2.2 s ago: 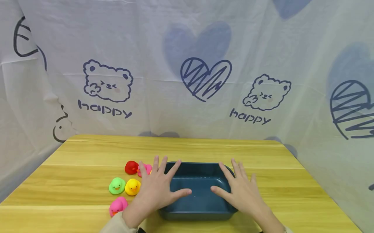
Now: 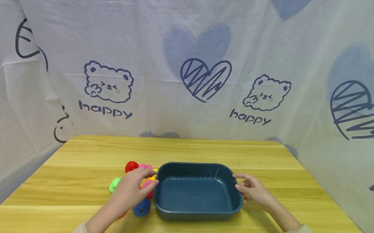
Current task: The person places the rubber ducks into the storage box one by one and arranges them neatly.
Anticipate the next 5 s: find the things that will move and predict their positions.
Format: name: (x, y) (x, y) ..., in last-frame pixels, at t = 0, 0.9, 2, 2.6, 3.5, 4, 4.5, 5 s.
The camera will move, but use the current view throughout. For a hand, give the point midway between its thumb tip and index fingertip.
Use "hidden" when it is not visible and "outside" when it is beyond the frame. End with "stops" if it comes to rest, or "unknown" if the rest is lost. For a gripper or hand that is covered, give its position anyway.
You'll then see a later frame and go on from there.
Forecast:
blue rubber duck: (141, 207) (141, 207) (141, 207) (141, 207) (144, 199) (141, 192) (145, 184) (157, 179)
left hand: (158, 175) (146, 189) (143, 201) (142, 201) (145, 193) (146, 186) (149, 179) (159, 174)

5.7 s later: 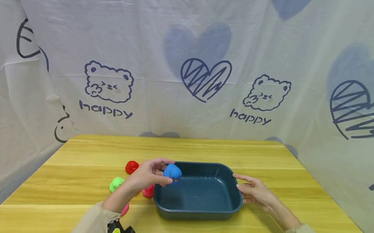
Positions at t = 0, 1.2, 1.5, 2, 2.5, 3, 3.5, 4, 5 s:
blue rubber duck: (172, 173) (197, 168) (205, 169) (214, 172) (217, 177) (216, 181) (215, 183) (214, 175) (216, 180)
left hand: (173, 168) (198, 162) (205, 164) (213, 167) (215, 173) (215, 175) (214, 178) (212, 171) (213, 173)

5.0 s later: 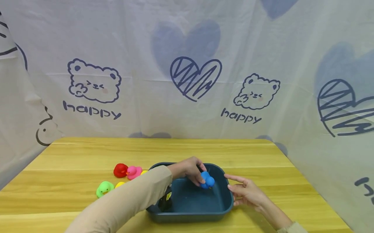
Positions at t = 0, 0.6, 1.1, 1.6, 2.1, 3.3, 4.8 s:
blue rubber duck: (207, 181) (206, 183) (201, 187) (199, 187) (201, 187) (209, 183) (209, 183)
left hand: (204, 174) (201, 176) (195, 179) (192, 175) (194, 171) (198, 166) (172, 157)

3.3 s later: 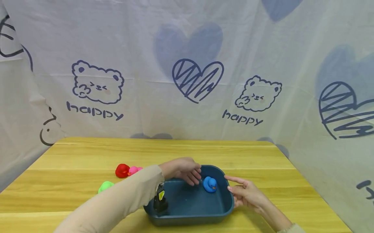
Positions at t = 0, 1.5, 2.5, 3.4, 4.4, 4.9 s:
left hand: (200, 167) (174, 158) (142, 170) (118, 182) (109, 200) (110, 205)

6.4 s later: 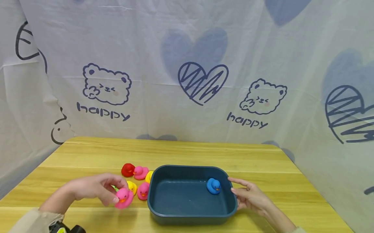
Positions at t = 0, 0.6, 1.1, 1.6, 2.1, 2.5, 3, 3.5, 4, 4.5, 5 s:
pink rubber duck: (123, 198) (139, 185) (162, 176) (182, 175) (196, 170) (203, 164) (207, 165) (204, 174) (203, 178) (199, 183) (197, 186)
left hand: (124, 193) (141, 183) (164, 174) (183, 171) (195, 166) (202, 160) (206, 162) (202, 170) (198, 173) (197, 176) (195, 179)

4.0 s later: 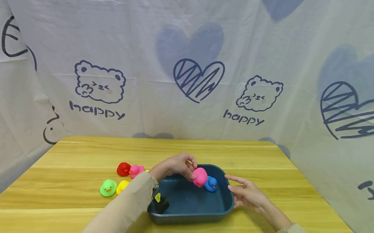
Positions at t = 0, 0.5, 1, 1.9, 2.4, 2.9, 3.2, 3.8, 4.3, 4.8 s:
pink rubber duck: (199, 177) (196, 182) (194, 185) (192, 188) (190, 188) (192, 188) (196, 187) stops
left hand: (195, 171) (193, 174) (191, 177) (187, 182) (185, 177) (182, 187) (186, 187) (186, 179) (182, 163) (170, 158)

